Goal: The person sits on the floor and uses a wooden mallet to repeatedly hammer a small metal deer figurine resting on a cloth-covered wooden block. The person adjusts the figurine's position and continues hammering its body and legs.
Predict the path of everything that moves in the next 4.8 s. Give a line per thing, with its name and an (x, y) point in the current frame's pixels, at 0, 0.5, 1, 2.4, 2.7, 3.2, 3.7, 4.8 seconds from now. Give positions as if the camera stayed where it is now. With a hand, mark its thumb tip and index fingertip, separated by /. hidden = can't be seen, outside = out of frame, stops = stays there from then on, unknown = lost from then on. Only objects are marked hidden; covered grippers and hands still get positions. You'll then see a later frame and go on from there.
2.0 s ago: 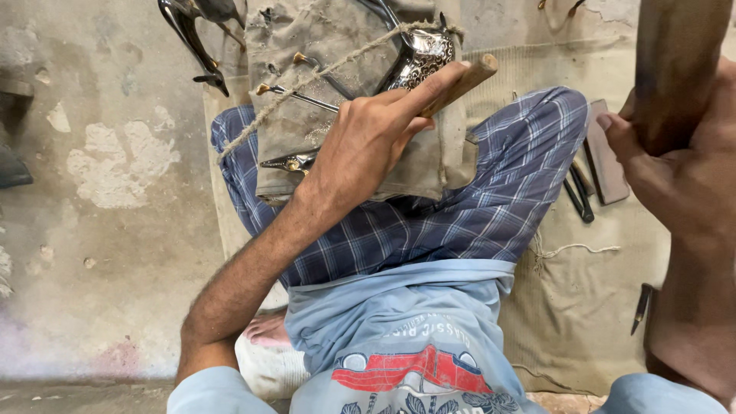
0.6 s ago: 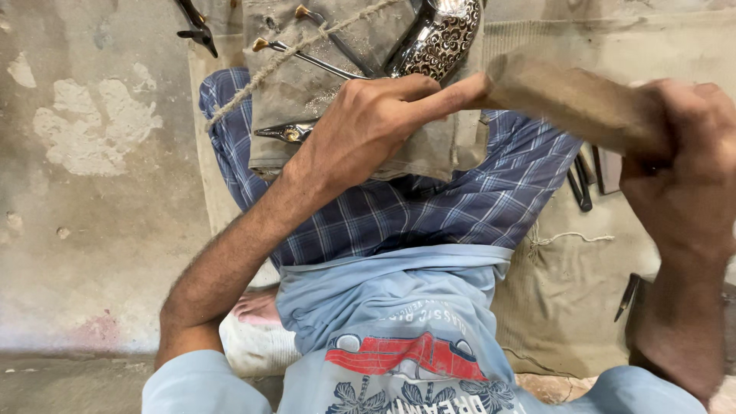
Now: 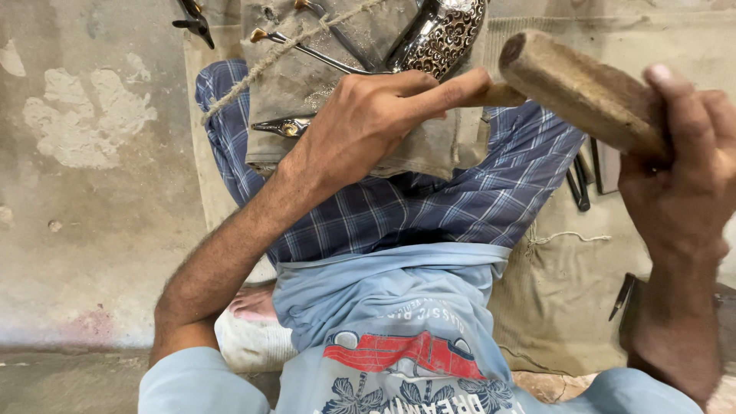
wooden mallet: (598, 98) (592, 121) (617, 130) (605, 112) (604, 116) (601, 110) (601, 109) (657, 102)
wooden-handled engraving chisel: (474, 97) (466, 112) (470, 117) (452, 120) (451, 127) (444, 126) (443, 120) (429, 121)
left hand: (422, 112)/(475, 74) (418, 122)/(483, 88) (410, 123)/(482, 98) (404, 119)/(454, 99) (411, 117)/(460, 112) (404, 113)/(459, 107) (399, 113)/(454, 98) (399, 123)/(439, 95)
right hand: (641, 132)/(667, 94) (652, 133)/(657, 115) (636, 128)/(662, 95) (678, 127)/(683, 86) (674, 127)/(681, 85) (678, 116)/(684, 80) (668, 111)/(686, 72) (651, 109)/(661, 85)

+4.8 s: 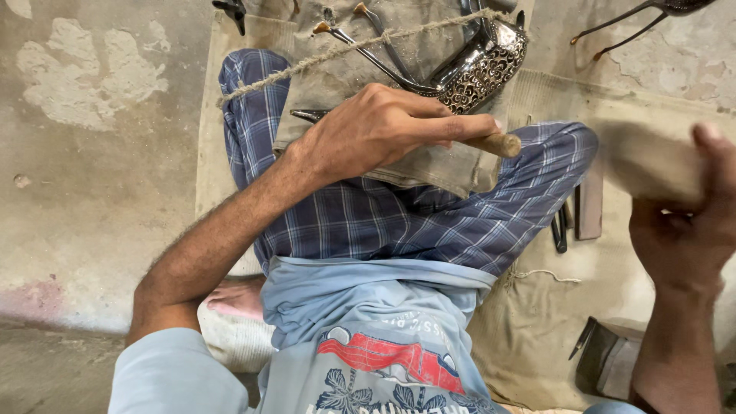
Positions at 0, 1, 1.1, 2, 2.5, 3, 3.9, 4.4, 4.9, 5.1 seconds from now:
wooden mallet: (655, 164) (680, 139) (576, 141) (677, 136) (680, 144) (684, 146) (583, 127) (580, 129) (567, 134) (687, 133)
wooden-handled engraving chisel: (476, 139) (470, 136) (460, 138) (466, 137) (466, 138) (464, 140) (458, 139) (453, 141) (432, 144) (447, 139)
left hand: (441, 135)/(497, 118) (441, 145)/(485, 115) (439, 148)/(481, 116) (424, 136)/(473, 115) (426, 136)/(477, 114) (423, 138)/(472, 117) (417, 133)/(468, 115) (413, 135)/(465, 120) (414, 141)/(454, 120) (416, 144)/(455, 111)
right hand: (647, 170)/(663, 151) (629, 157)/(645, 128) (635, 160)/(641, 124) (648, 157)/(650, 114) (652, 151)/(659, 100) (634, 160)/(640, 135) (648, 160)/(661, 108) (646, 154)/(647, 103) (632, 148)/(641, 106) (643, 154)/(648, 146)

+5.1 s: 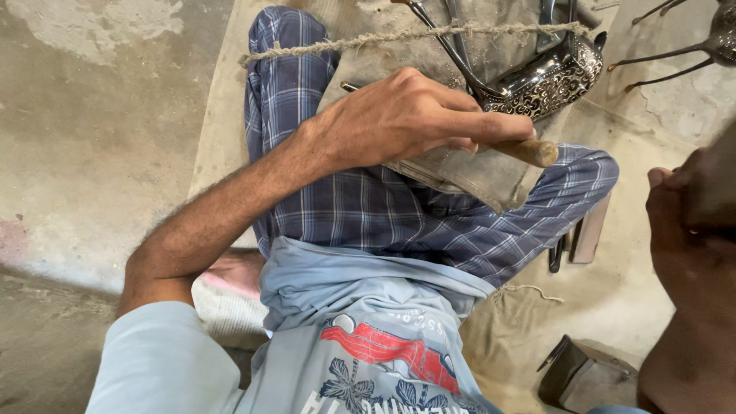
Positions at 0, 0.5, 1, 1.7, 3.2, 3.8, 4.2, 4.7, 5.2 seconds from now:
wooden mallet: (713, 190) (724, 205) (714, 180) (625, 172) (639, 161) (713, 203) (646, 180) (658, 188) (635, 197)
wooden-handled engraving chisel: (508, 146) (510, 144) (510, 150) (501, 153) (502, 153) (494, 151) stops
left hand: (466, 143)/(534, 120) (468, 140)/(524, 119) (463, 138)/(526, 125) (463, 141)/(515, 132) (462, 148)/(512, 133) (455, 150)/(504, 132) (451, 146)/(512, 140) (450, 134)/(512, 126) (455, 132)/(518, 132)
right hand: (665, 200)/(674, 194) (677, 216)/(687, 217) (682, 204)/(717, 174) (688, 208)/(713, 183) (695, 213)/(718, 183) (691, 207)/(720, 175) (680, 217)/(707, 185) (685, 210)/(713, 173) (670, 212)/(675, 195)

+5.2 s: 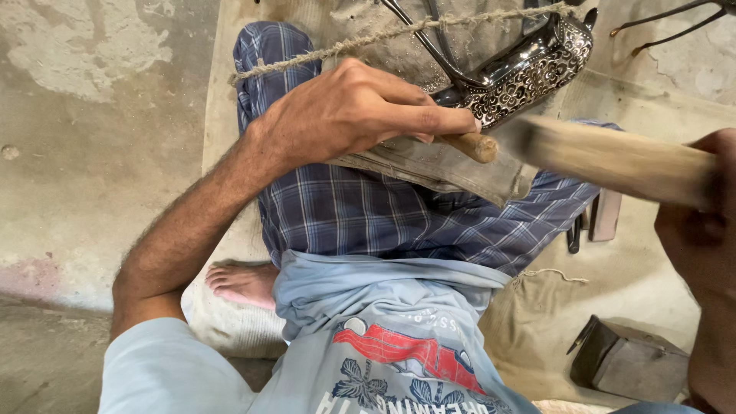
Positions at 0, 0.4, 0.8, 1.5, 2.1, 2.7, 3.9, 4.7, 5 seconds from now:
wooden mallet: (627, 163) (593, 156) (708, 164) (686, 174) (603, 154) (659, 161) (615, 122) (564, 182) (562, 177)
wooden-handled engraving chisel: (458, 139) (459, 142) (462, 140) (458, 137) (456, 140) (460, 141) (450, 124) (456, 146) (455, 144)
left hand: (419, 123)/(476, 114) (412, 124)/(473, 117) (414, 123)/(476, 117) (408, 121)/(471, 111) (412, 123)/(475, 117) (399, 119)/(475, 117) (410, 143)/(462, 99) (411, 148)/(472, 122) (415, 145)/(482, 121)
right hand: (667, 174)/(669, 155) (676, 175)/(686, 142) (670, 170)/(697, 138) (666, 180)/(686, 137) (668, 179)/(691, 138) (662, 164)/(679, 136) (595, 185)/(660, 146) (585, 189)/(626, 172) (588, 182)/(619, 170)

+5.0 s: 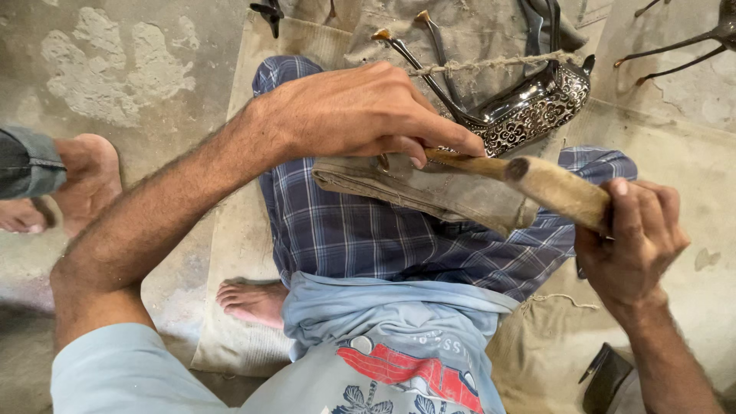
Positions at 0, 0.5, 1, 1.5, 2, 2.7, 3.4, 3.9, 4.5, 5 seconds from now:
wooden mallet: (568, 195) (598, 207) (628, 205) (628, 204) (634, 204) (630, 241) (574, 156) (685, 76) outside outside
wooden-handled engraving chisel: (462, 162) (463, 166) (468, 162) (467, 162) (469, 164) (464, 173) (362, 47) (481, 166) (591, 68) (581, 81)
engraved metal deer figurine: (521, 117) (521, 117) (521, 117) (521, 117) (521, 117) (521, 117) (490, 144) (560, 90) (548, 104) (548, 104)
left hand: (423, 163)/(489, 141) (422, 171)/(483, 147) (425, 164)/(483, 147) (420, 163)/(477, 147) (426, 173)/(482, 152) (419, 176)/(484, 163) (377, 96)/(362, 24) (473, 214)/(492, 148) (542, 114)/(616, 31) (525, 114)/(592, 59)
right hand: (594, 201)/(624, 190) (582, 208)/(614, 187) (578, 208)/(623, 184) (570, 217)/(602, 208) (564, 228)/(586, 200) (561, 227)/(593, 205) (539, 233)/(543, 133) (620, 173)/(638, 46) (584, 169)/(612, 144) (670, 189)/outside

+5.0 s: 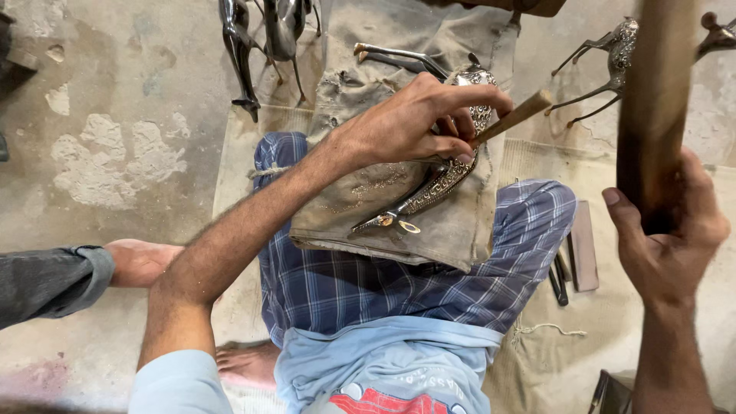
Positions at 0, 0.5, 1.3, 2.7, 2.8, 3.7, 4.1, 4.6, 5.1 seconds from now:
wooden mallet: (655, 115) (608, 159) (601, 174) (620, 189) (648, 197) (633, 190) (646, 191) (657, 196) (689, 188)
wooden-handled engraving chisel: (506, 122) (509, 138) (507, 150) (494, 161) (498, 164) (496, 164) (499, 154) (498, 167) (499, 169)
left hand: (473, 153)/(509, 106) (465, 158)/(509, 126) (465, 160)/(515, 134) (463, 169)/(512, 141) (463, 171)/(512, 144) (464, 173)/(507, 149) (465, 169)/(514, 139) (465, 176)/(511, 150) (465, 177)/(512, 151)
right hand: (609, 193)/(668, 155) (624, 217)/(656, 171) (634, 221)/(667, 177) (654, 229)/(688, 192) (644, 227)/(666, 190) (645, 233)/(682, 193) (648, 232)/(691, 186) (639, 230)/(673, 192) (637, 231)/(674, 197)

